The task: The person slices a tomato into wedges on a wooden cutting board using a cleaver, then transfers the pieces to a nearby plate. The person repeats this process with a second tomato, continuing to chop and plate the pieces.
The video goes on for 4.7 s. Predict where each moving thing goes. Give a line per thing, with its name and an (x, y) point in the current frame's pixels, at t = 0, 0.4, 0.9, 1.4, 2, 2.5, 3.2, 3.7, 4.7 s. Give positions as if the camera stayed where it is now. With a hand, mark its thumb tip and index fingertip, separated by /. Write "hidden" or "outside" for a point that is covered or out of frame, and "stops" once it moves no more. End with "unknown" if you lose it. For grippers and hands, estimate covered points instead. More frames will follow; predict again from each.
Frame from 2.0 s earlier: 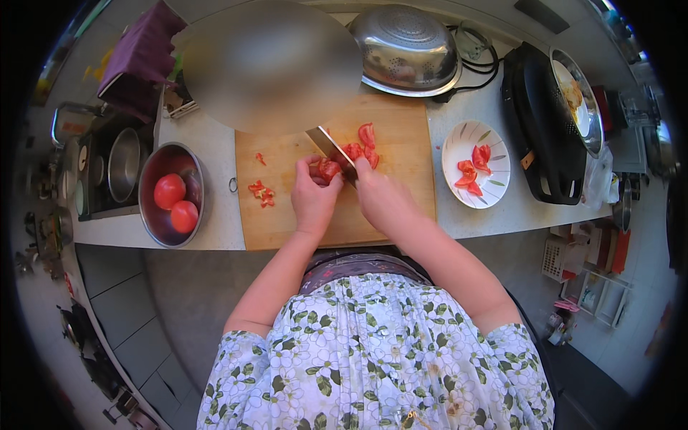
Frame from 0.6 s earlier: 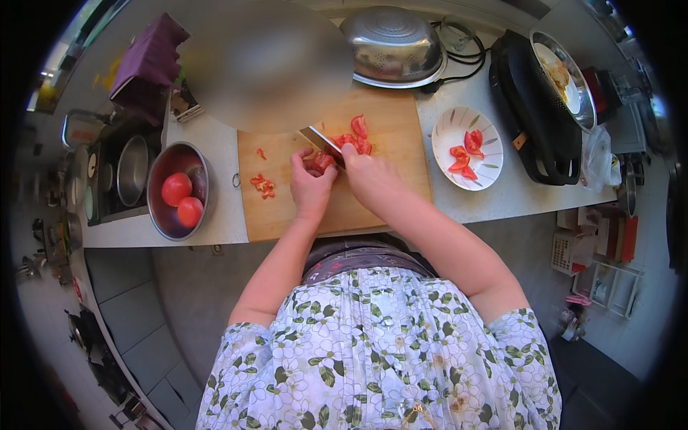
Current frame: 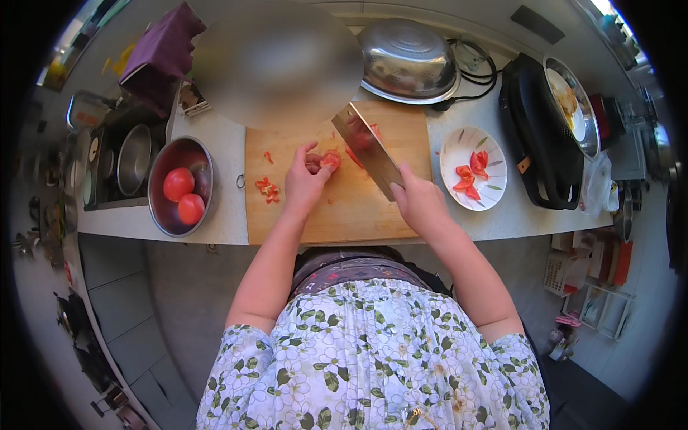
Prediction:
steel cleaver with red handle: (369, 154) (361, 171) (344, 160) (345, 165) (319, 147) (416, 152) (410, 167) (414, 169) (417, 176)
tomato chunk: (326, 162) (325, 162) (323, 164) (322, 163) (320, 171) (298, 160) (292, 160) stops
left hand: (331, 168)/(316, 146) (332, 164)/(317, 146) (332, 164)/(314, 148) (333, 167)/(316, 153) (331, 175)/(316, 157) (295, 156)/(291, 145) (345, 180)/(347, 176) (321, 152)/(311, 140) (325, 129)/(322, 118)
right hand: (394, 187)/(401, 176) (394, 208)/(400, 198) (378, 192)/(380, 182) (375, 195)/(375, 187) (357, 181)/(356, 173) (423, 192)/(433, 180) (421, 200)/(430, 191) (423, 201)/(432, 192) (427, 203)/(433, 198)

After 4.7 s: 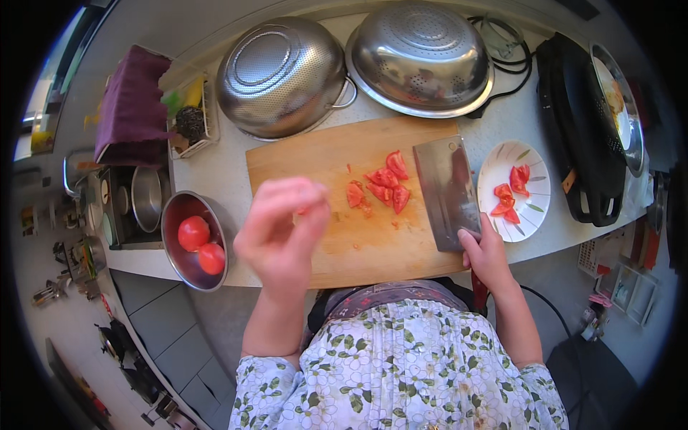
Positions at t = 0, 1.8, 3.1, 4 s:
steel cleaver with red handle: (448, 198) (378, 198) (505, 180) (413, 184)
tomato chunk: (304, 203) (304, 203) hidden (359, 190)
chopped tomato pieces: (386, 184) (379, 200) hidden (503, 192)
left hand: (330, 218)/(323, 206) (376, 173)/(366, 154) (350, 175)/(342, 152) (360, 199)/(353, 175)
right hand: (461, 233)/(467, 222) (389, 227)/(396, 217) (507, 222)/(510, 207) (441, 222)/(448, 208)

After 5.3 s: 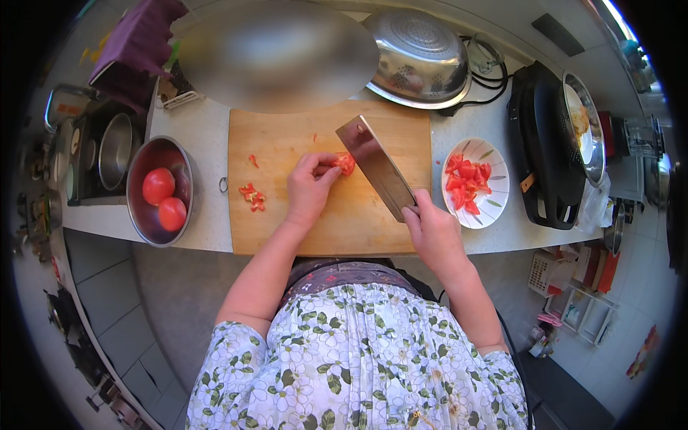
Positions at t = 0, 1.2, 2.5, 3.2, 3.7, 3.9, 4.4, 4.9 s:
steel cleaver with red handle: (378, 170) (352, 173) (393, 194) (384, 209) (362, 193) (360, 191) (365, 196) (358, 200)
tomato chunk: (343, 164) (332, 171) (332, 168) (335, 172) (322, 176) (319, 179) (321, 182) (312, 178)
left hand: (337, 170)/(333, 160) (341, 173)/(337, 167) (329, 177)/(333, 161) (326, 173)/(334, 158) (327, 187)/(319, 174) (324, 190)/(314, 173) (316, 192)/(313, 173) (312, 185)/(312, 166)
right hand: (407, 211)/(412, 198) (394, 213)/(390, 203) (410, 234)/(420, 225) (408, 247)/(416, 237) (388, 232)/(395, 221) (385, 228)/(392, 217) (394, 234)/(401, 223) (388, 238)/(394, 227)

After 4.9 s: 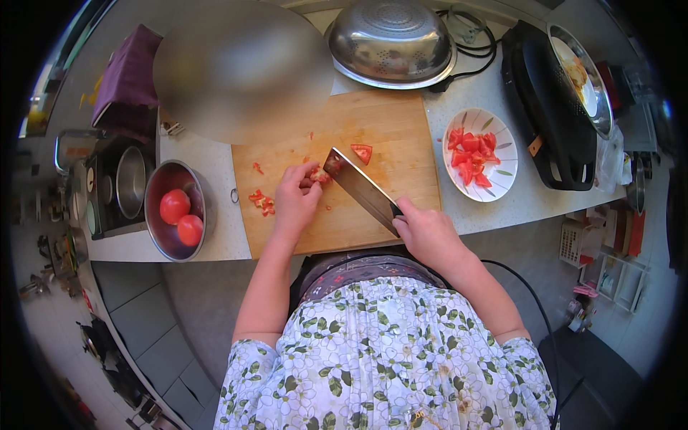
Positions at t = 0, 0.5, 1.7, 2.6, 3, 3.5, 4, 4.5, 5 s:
steel cleaver with red handle: (363, 190) (364, 189) (360, 181) (348, 159) (369, 159) (404, 156) (408, 170) (372, 184) (543, 174)
tomato chunk: (317, 176) (315, 171) (318, 171) (312, 175) (312, 177) (315, 175) (317, 174) (347, 153) hidden
left hand: (319, 183)/(315, 165) (323, 173)/(319, 167) (329, 170)/(323, 169) (313, 179)/(308, 178) (312, 181)/(306, 175) (332, 165)/(332, 157) (287, 190)/(282, 171) (355, 168)/(349, 140) (454, 151)/(459, 118)
right hand: (398, 223)/(404, 212) (397, 223)/(404, 213) (391, 222)/(398, 210) (373, 187)/(378, 176) (398, 200)/(403, 188) (422, 196)/(431, 187) (423, 202)/(430, 191) (385, 209)/(388, 190) (531, 210)/(535, 210)

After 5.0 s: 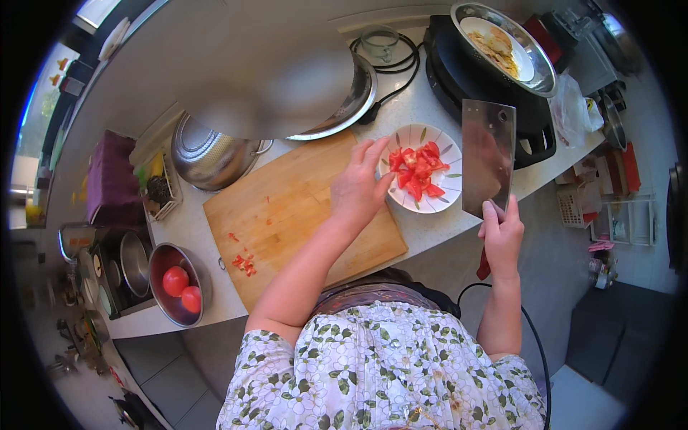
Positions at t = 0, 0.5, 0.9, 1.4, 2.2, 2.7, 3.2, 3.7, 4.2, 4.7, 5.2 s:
steel cleaver with red handle: (488, 162) (349, 196) (342, 192) (344, 194) (332, 197) (333, 193) stops
large red tomato: (175, 281) (175, 281) (181, 278) (180, 273) (244, 215) (283, 207) (286, 216) (295, 220) (296, 222) (293, 220) (296, 214)
left hand: (391, 175)/(385, 143) (252, 234)/(231, 217) (182, 282)/(170, 284) (195, 267)/(166, 269) (210, 214)/(254, 197) (247, 200)/(294, 190) (254, 206)/(300, 197) (261, 207)/(302, 198) (267, 211)/(297, 198) (280, 216)/(299, 196) (266, 204)/(293, 192)
right hand: (486, 203)/(492, 200) (378, 218)/(379, 205) (373, 211)/(372, 197) (375, 213)/(375, 200) (366, 221)/(368, 208) (367, 220)/(369, 207) (367, 219)/(370, 206) stops

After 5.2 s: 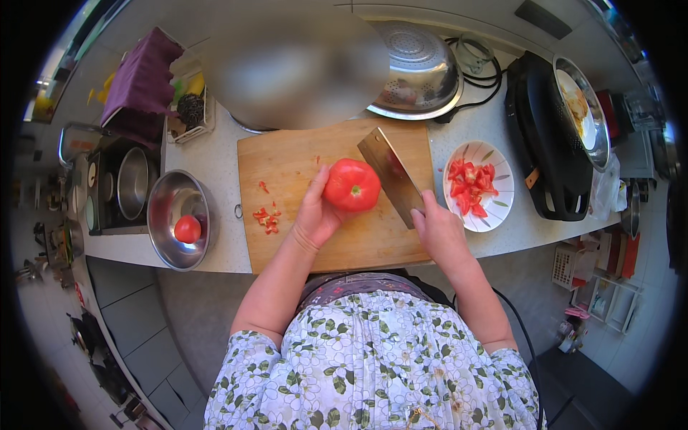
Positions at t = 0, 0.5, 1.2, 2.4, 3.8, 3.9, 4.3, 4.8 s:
steel cleaver with red handle: (391, 177) (391, 178) (371, 196) (339, 173) (415, 178) stops
large red tomato: (351, 186) (342, 188) (339, 189) (345, 184) (366, 157) (366, 157) (364, 156) (375, 157)
left hand: (320, 164)/(349, 161) (342, 214)/(331, 166) (343, 200)/(327, 178) (346, 198)/(326, 178) (298, 180)/(270, 151) (287, 174)/(260, 148) (359, 172)/(343, 159) (372, 158)/(363, 140)
right hand: (415, 214)/(424, 201) (415, 213)/(424, 201) (409, 235)/(409, 219) (378, 200)/(376, 194) (422, 206)/(429, 195) (420, 206)/(429, 194) (418, 208)/(430, 195) (418, 207)/(426, 199)

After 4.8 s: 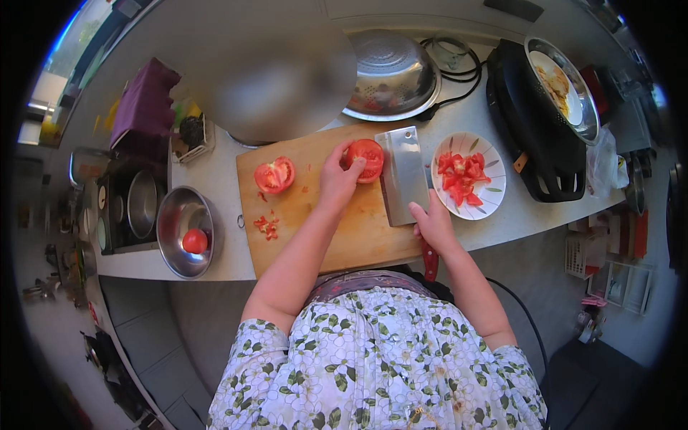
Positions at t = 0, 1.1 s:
large red tomato: (364, 160) (337, 194)
left hand: (362, 161)/(353, 145) (330, 187)/(325, 177)

